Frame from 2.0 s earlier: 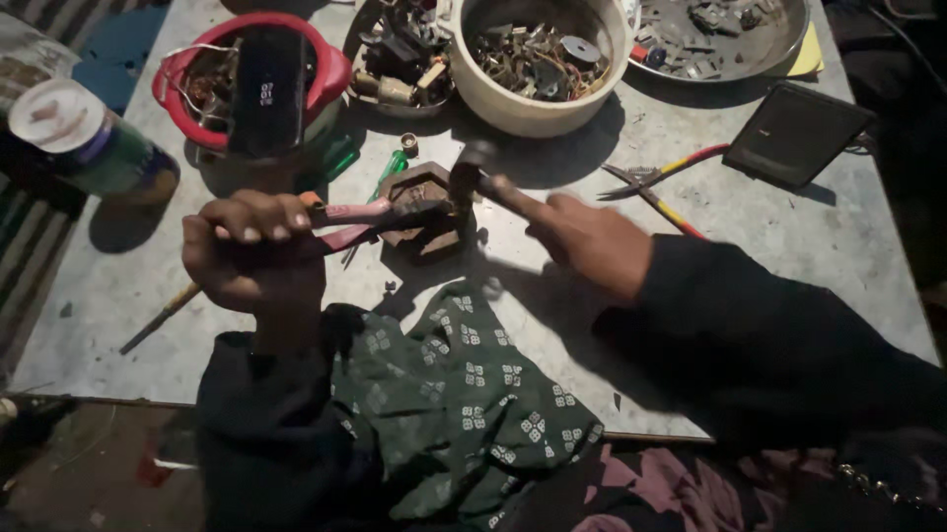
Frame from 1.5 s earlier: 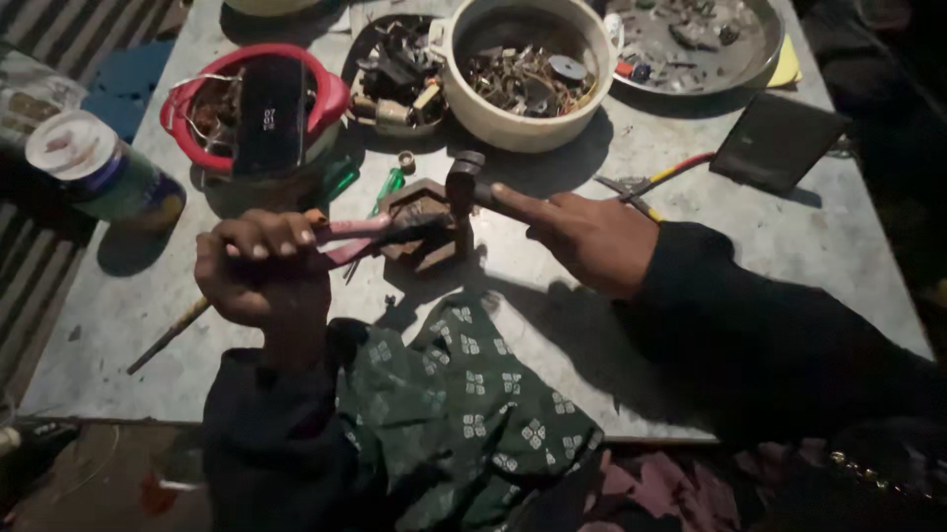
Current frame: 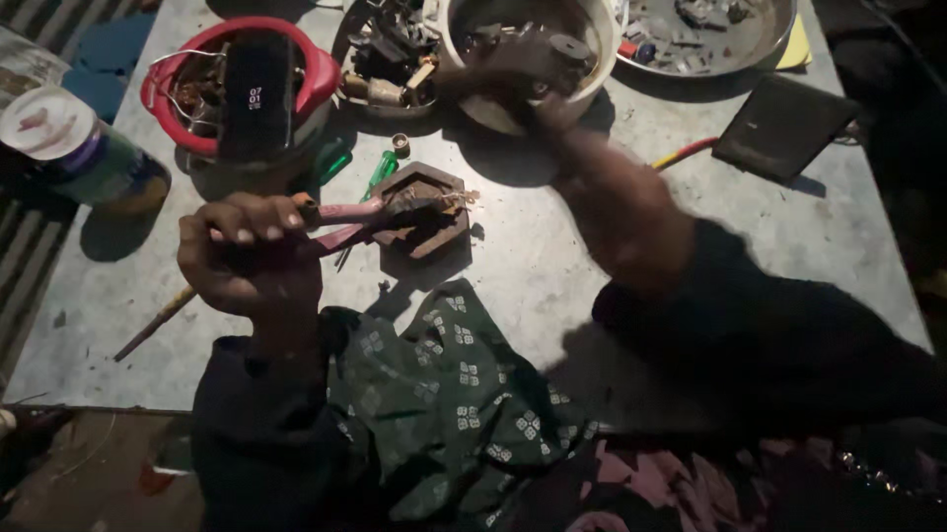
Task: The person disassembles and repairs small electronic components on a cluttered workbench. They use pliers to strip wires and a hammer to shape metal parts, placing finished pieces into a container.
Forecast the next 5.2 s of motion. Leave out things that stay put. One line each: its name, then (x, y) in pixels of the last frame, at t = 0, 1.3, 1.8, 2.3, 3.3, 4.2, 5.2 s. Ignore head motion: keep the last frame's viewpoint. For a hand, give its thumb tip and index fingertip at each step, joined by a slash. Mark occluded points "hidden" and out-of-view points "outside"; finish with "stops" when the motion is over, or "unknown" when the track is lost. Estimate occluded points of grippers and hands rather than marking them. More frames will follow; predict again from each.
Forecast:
pink-handled combination pliers: (352, 223) (348, 227) (325, 231) (330, 222) (319, 220) (365, 233) (365, 233)
metal claw hammer: (540, 111) (664, 247) stops
small yellow electronic component: (460, 199) (461, 215) (428, 219) (434, 217) hidden (450, 170) (450, 170)
left hand: (181, 224)/(246, 246) (176, 204)/(232, 230) (130, 230)/(193, 245) (158, 214)/(199, 206) (181, 196)/(219, 176) (424, 268)/(386, 210) (456, 298)/(458, 287)
right hand: (571, 182)/(560, 110) (484, 222)/(475, 202) (531, 207)/(526, 187) (527, 202)/(515, 180) (467, 277)/(452, 257) (415, 226)/(415, 216) (423, 227)/(405, 224)

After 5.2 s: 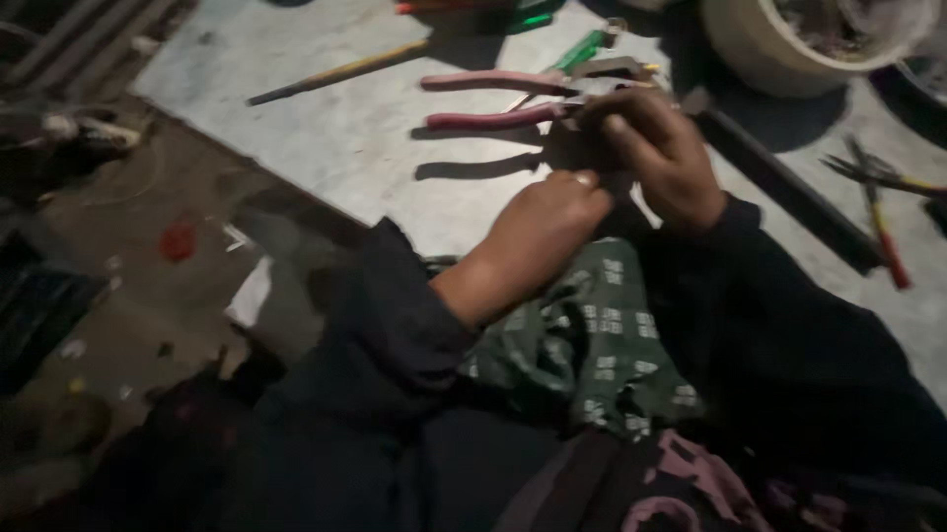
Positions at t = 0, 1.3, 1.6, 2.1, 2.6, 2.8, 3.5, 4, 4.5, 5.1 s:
pink-handled combination pliers: (527, 100) (527, 100) (527, 100) (533, 120) (553, 123) (572, 130) (573, 125) (568, 113) (564, 116) (529, 53)
small yellow electronic component: (650, 71) (650, 71) (650, 71) (650, 71) (656, 105) (659, 119) (696, 93) (699, 76) (693, 88) (685, 101)
left hand: (588, 219)/(598, 210) (330, 228)/(304, 205) (358, 234)/(336, 221) (523, 182)/(519, 82) (524, 164)/(552, 95) (548, 186)/(554, 129) (548, 152)/(571, 114) (551, 141)/(554, 99) (549, 142)/(542, 107) (516, 88)/(499, 75)
right hand: (612, 124)/(590, 112) (597, 176)/(588, 148) (596, 174)/(585, 149) (605, 187)/(581, 153) (690, 105)/(694, 66) (681, 115)/(671, 100) (712, 108)/(700, 64) (719, 94)/(712, 62) (704, 107)/(720, 65) (706, 98)/(701, 79)

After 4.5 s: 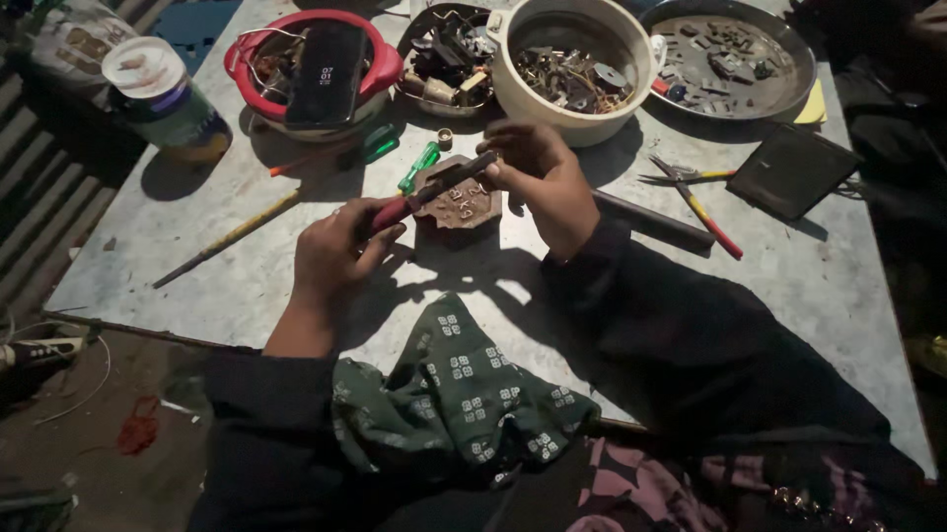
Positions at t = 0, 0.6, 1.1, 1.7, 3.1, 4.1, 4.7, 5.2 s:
pink-handled combination pliers: (402, 207) (352, 172) (393, 201) (398, 212) (366, 215) stops
small yellow electronic component: (493, 157) (496, 167) (498, 174) (508, 168) (492, 170) (469, 152) (419, 152) hidden
left hand: (401, 229)/(385, 205) (355, 199)/(341, 193) (395, 219)/(374, 200) (410, 234)/(379, 194) (470, 166)/(476, 146) (454, 140)/(450, 113) (402, 157)/(407, 129) (473, 305)/(485, 291)
right hand: (495, 170)/(497, 138) (498, 162)/(495, 149) (510, 145)/(480, 160) (517, 146)/(494, 151) (504, 138)/(492, 147) (493, 159)/(485, 138) (481, 173)/(471, 159) (709, 156)/(715, 150)

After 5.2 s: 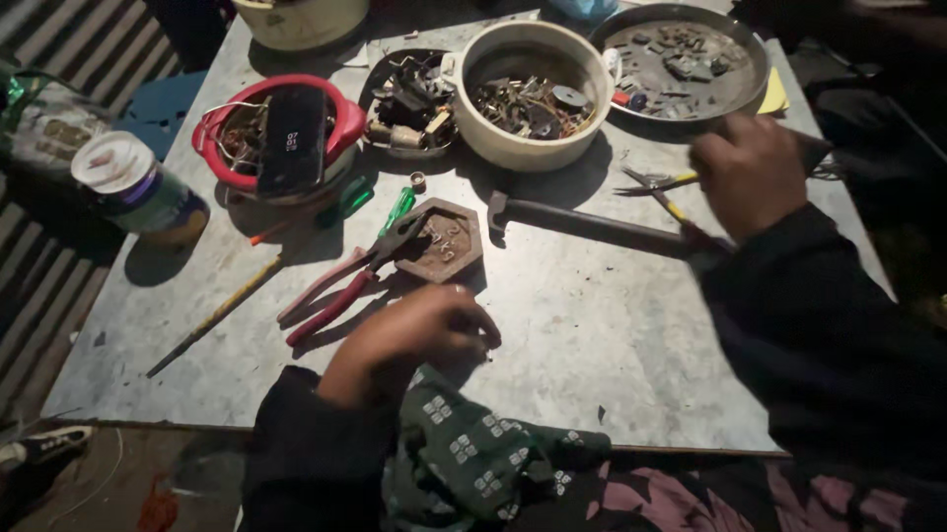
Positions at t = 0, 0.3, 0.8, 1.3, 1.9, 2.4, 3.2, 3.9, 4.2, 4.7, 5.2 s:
pink-handled combination pliers: (355, 273) (355, 273) (355, 273) (355, 273) (355, 273) (355, 273) (355, 273) (375, 244) (370, 243) (358, 242) (343, 240)
metal claw hammer: (584, 226) (584, 226) (584, 226) (584, 226) (584, 226) (584, 226) (584, 226) (584, 226) (564, 214) (582, 235) (595, 230)
left hand: (479, 353)/(489, 336) (483, 351)/(494, 338) (489, 297)/(493, 286) (470, 267)/(478, 252) (519, 300)/(530, 289) (516, 285)/(525, 278) (254, 63)/(235, 33) (430, 234)/(425, 206) (382, 192)/(387, 180) (475, 132)/(484, 104) (553, 109)/(540, 83)
right hand: (693, 166)/(698, 159) (729, 160)/(743, 157) (632, 268)/(610, 255) (518, 351)/(498, 336) (544, 302)/(526, 287) (547, 301)/(521, 284) (498, 299)/(472, 275) (524, 266)/(511, 241) (577, 228)/(554, 194) (618, 254)/(582, 220) (616, 254)/(589, 221)

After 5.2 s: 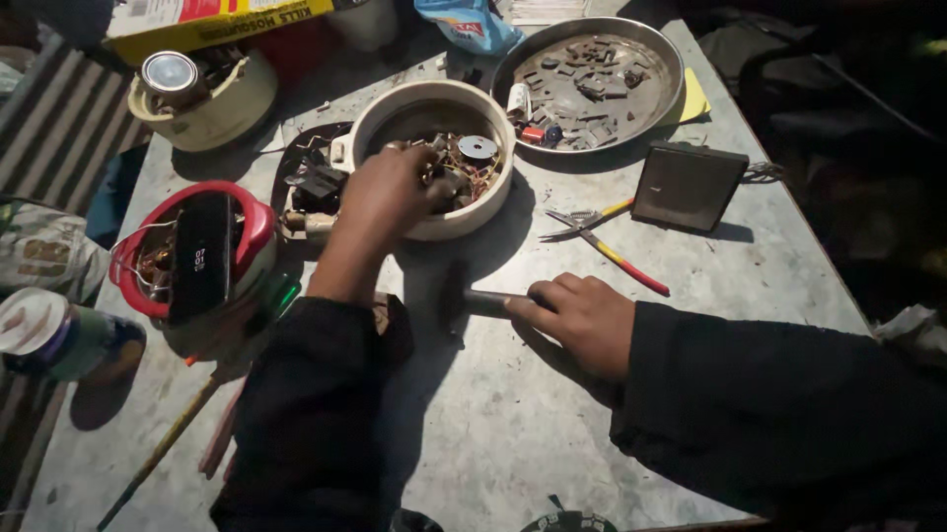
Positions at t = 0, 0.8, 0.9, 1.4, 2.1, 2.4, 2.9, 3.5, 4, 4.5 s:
round pale disc circuit board: (476, 148) (448, 138) (462, 203) (653, 202) (659, 190) (586, 280) (565, 334) (608, 261) (561, 321) (552, 318)
left hand: (452, 187)/(434, 159) (426, 125)/(418, 118) (438, 185)/(429, 169) (489, 333)/(484, 283) (510, 347)/(511, 305) (524, 340)/(532, 295) (515, 327)/(549, 319) (523, 341)/(539, 301) (523, 334)/(539, 308) (533, 346)/(532, 307)
right hand: (552, 335)/(513, 304) (541, 333)/(507, 296) (532, 328)/(512, 278) (625, 235)/(628, 202) (666, 208)/(674, 188) (608, 305)/(598, 305) (573, 342)/(546, 322) (620, 263)/(607, 237) (577, 330)/(562, 304) (548, 327)/(541, 307)

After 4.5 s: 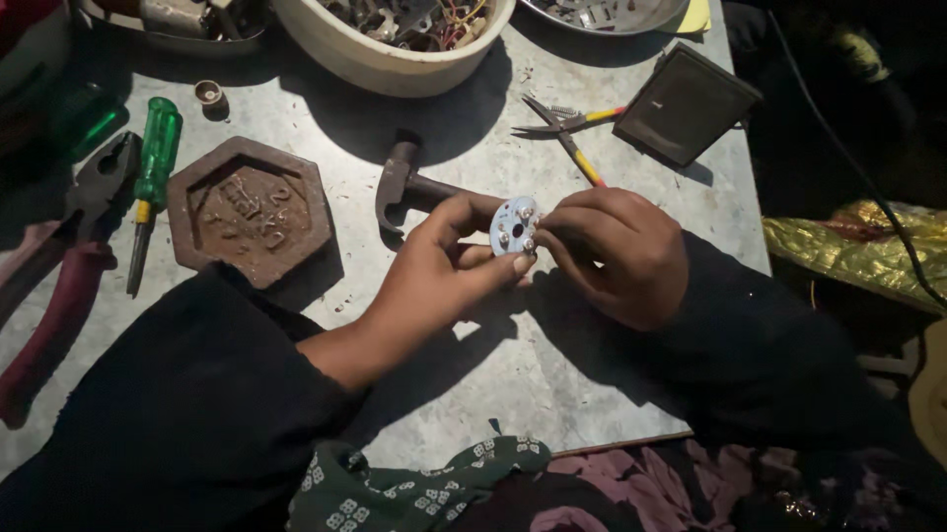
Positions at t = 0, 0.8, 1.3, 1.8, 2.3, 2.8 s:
round pale disc circuit board: (516, 229) (523, 236) (553, 192) (661, 102) (543, 227) outside
left hand: (519, 259)/(517, 216) (517, 255)/(521, 235) (506, 236)/(522, 232) (512, 246)/(526, 230) (542, 252)/(547, 198) outside
right hand: (543, 241)/(550, 219) (557, 248)/(562, 217) (588, 210)/(582, 200) (681, 124)/(686, 90) (580, 222)/(579, 178) (526, 260)/(513, 199)

